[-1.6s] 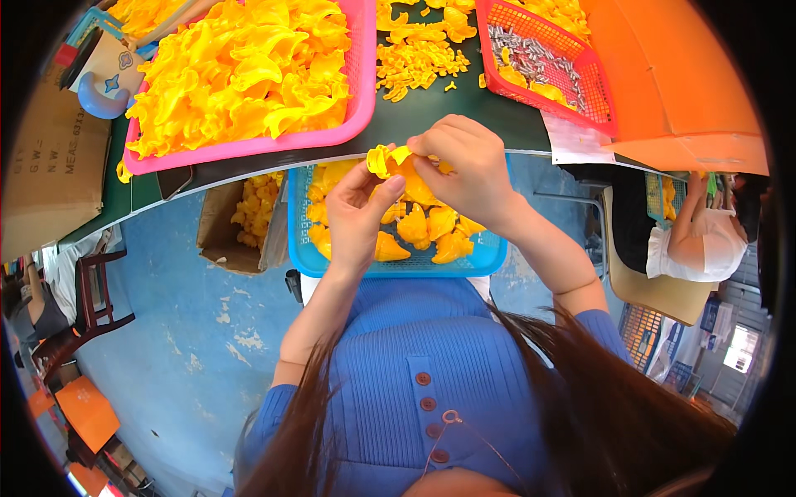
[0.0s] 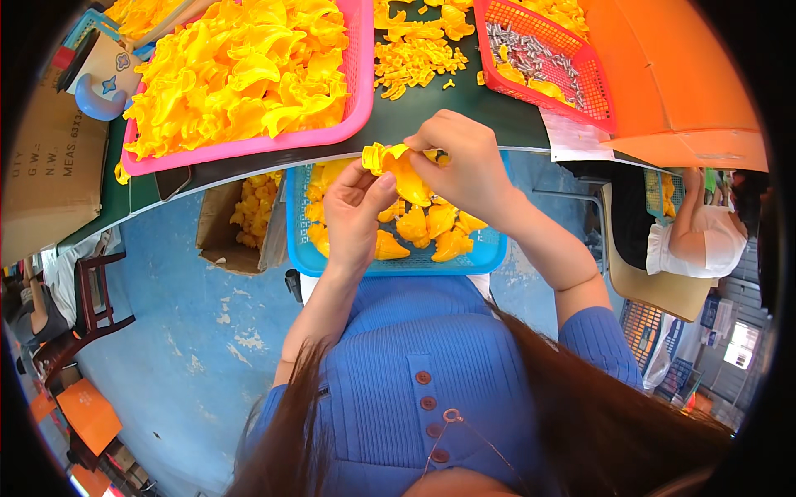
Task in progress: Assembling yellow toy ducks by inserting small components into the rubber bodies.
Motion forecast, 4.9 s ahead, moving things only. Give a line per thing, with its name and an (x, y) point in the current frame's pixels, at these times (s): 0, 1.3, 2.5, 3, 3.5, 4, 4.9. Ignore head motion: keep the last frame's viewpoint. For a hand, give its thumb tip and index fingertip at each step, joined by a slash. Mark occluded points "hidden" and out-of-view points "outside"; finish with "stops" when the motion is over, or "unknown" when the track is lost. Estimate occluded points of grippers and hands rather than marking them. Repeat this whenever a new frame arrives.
yellow duck body half: (405, 174) (410, 171) (341, 177) (353, 179) (378, 177) (385, 168) (389, 169)
yellow duck body half: hidden hidden hidden (329, 20) hidden hidden (470, 127)
silver metal pin: hidden hidden (375, 203) (378, 213) (379, 210) (363, 186) (362, 176)
left hand: (388, 176)/(387, 152) (399, 177)/(394, 150) (357, 205)/(310, 143) (355, 201)/(339, 143) (352, 186)/(382, 142) (339, 161)/(388, 141) (380, 188)/(393, 147)
right hand: (417, 153)/(423, 148) (419, 149)/(431, 147) (257, 69)/(267, 53) (339, 15)/(329, 10) (472, 116)/(480, 113) (435, 172)/(429, 130) (452, 161)/(449, 121)

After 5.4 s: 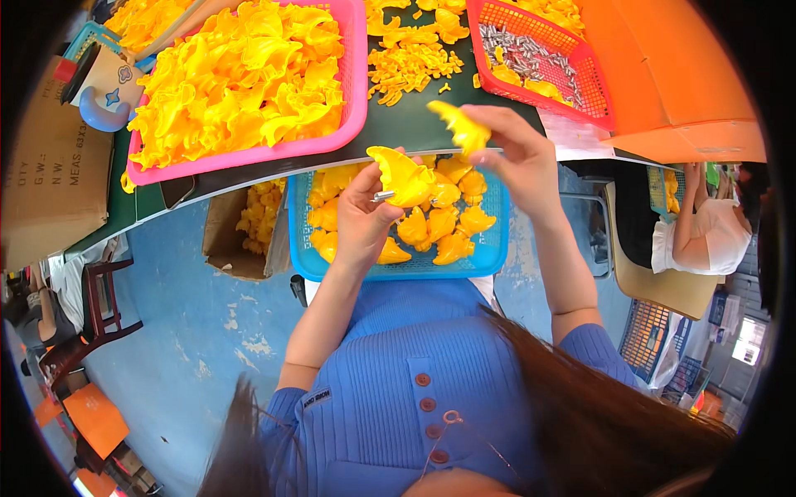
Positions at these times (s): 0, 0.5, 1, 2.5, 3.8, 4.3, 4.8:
yellow duck body half: (403, 176) (399, 173) (397, 174) (401, 176) (398, 163) (411, 197) (410, 193)
yellow duck body half: (461, 127) (424, 171) hidden (420, 175) (414, 164) (420, 186) (420, 181)
silver metal pin: (383, 196) (398, 200) (401, 200) (407, 200) (389, 173) (410, 193) (401, 198)
left hand: (401, 211)/(397, 151) (416, 217)/(397, 155) (417, 214)/(395, 154) (422, 210)/(406, 162) (409, 194)/(401, 151) (400, 213)/(394, 171) (402, 220)/(392, 180)
right hand: (464, 161)/(462, 116) (430, 205)/(421, 151) unknown

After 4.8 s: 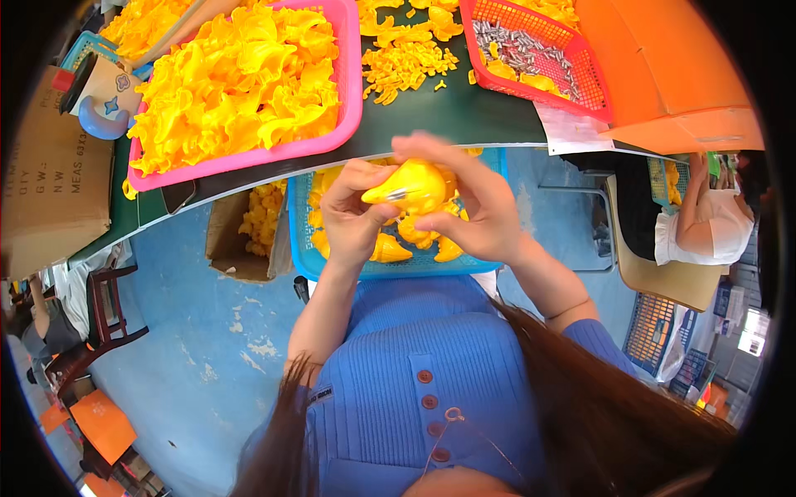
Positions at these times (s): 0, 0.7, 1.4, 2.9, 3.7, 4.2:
yellow duck body half: (405, 191) (400, 211) hidden hidden hidden hidden
yellow duck body half: (415, 179) (422, 206) hidden hidden hidden hidden
silver metal pin: (397, 196) (361, 228) hidden hidden hidden hidden
small yellow plastic clip: hidden hidden hidden (394, 98) (410, 111) (377, 165)
left hand: (399, 218)/(389, 179) (413, 255)/(386, 187) (412, 231)/(422, 208) (351, 217)/(370, 151) (324, 191)/(371, 161) (319, 187)/(376, 168)
right hand: (415, 228)/(410, 170) (436, 225)/(436, 189) (448, 81)/(449, 75) (403, 101)/(401, 94) (415, 121)/(410, 106) (394, 174)/(393, 166)

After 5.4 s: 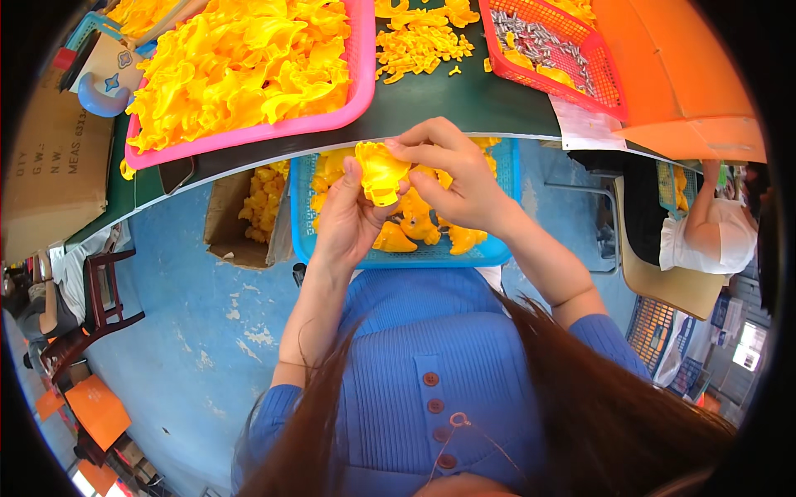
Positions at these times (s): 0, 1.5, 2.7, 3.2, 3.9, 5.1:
yellow duck body half: (381, 171) (410, 161) (413, 174) stops
silver metal pin: hidden (529, 36) (439, 151) (434, 152) (434, 153) hidden
curved yellow plastic flap: hidden hidden hidden hidden (513, 57) (410, 131)
left hand: (335, 158)/(382, 151) (399, 183)/(399, 133) (403, 183)/(413, 140) (383, 174)/(411, 144) (387, 171)/(409, 148) (398, 180)/(403, 146)
right hand: (419, 173)/(393, 150) (534, 49)/(530, 40) (456, 162)/(448, 145) (444, 166)/(443, 154) (518, 65)/(517, 52) (433, 124)/(424, 108)

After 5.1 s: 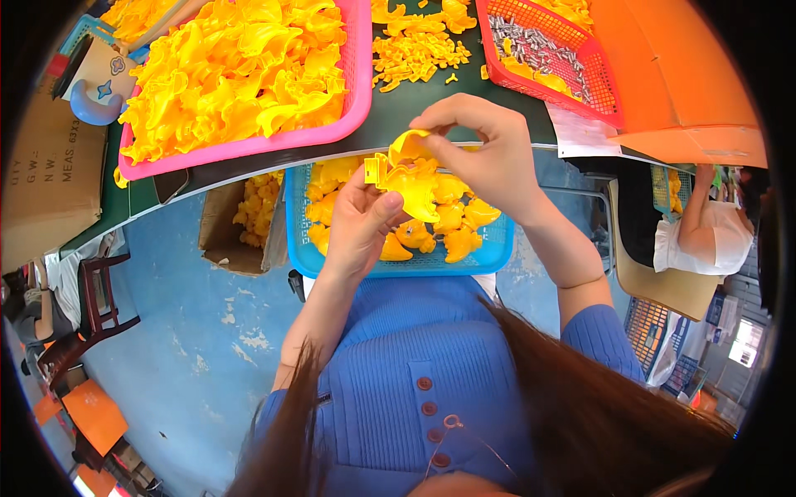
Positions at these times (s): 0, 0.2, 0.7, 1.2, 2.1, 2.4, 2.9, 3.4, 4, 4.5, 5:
yellow duck body half: (408, 186) (406, 184) (404, 181) (406, 182) (407, 180) (406, 180) (408, 183) (408, 179) (406, 175) (408, 166) (379, 170)
curved yellow plastic flap: (408, 144) (400, 147) (396, 154) (398, 153) (399, 152) (402, 152) (400, 156) (405, 161) (411, 157) (408, 145) hidden
left hand: (396, 193)/(400, 157) (394, 189)/(393, 156) (392, 188)/(390, 156) (394, 188)/(391, 155) (402, 191)/(393, 159) (405, 195)/(391, 159) (403, 192)/(395, 161) (413, 194)/(402, 167) (417, 191)/(402, 158) (414, 185)/(389, 145) (400, 196)/(356, 146)
right hand: (432, 136)/(422, 120) (431, 144)/(422, 131) (423, 153)/(421, 146) (428, 154)/(427, 149) (427, 153)/(424, 146) (432, 152)/(431, 147) (428, 155)/(425, 152) (429, 162)/(430, 161) (433, 158)/(439, 159) (431, 149)/(435, 143) (402, 149)/(424, 154)

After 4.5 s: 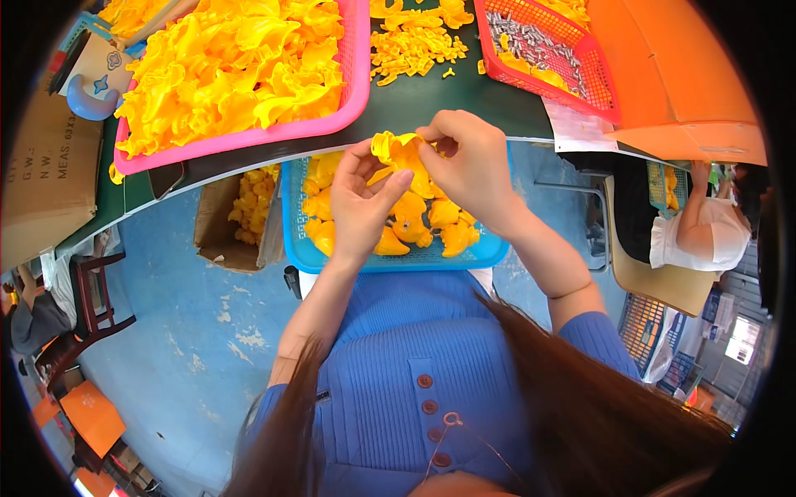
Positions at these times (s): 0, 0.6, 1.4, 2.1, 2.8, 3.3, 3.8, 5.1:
yellow duck body half: (405, 160) (377, 163) (366, 167) (390, 168) (393, 160) (390, 160) (390, 162) (408, 188)
silver metal pin: hidden (408, 180) (381, 207) (367, 188) (392, 184) (394, 184) (394, 185) (416, 179)
yellow duck body half: hidden hidden (380, 37) (479, 111) (411, 152) (407, 155) (408, 158) (415, 174)
left hand: (411, 179)/(387, 139) (398, 190)/(354, 139) (357, 183)/(358, 135) (350, 157)/(393, 141) (379, 164)/(399, 147) (380, 165)/(400, 146) (378, 167)/(397, 149) (392, 196)/(388, 166)
right hand: (428, 143)/(433, 137) (400, 142)/(422, 147) (390, 10)/(382, 13) (474, 104)/(489, 94) (425, 183)/(414, 134) (421, 185)/(410, 138) (417, 188)/(408, 143) (412, 213)/(413, 156)

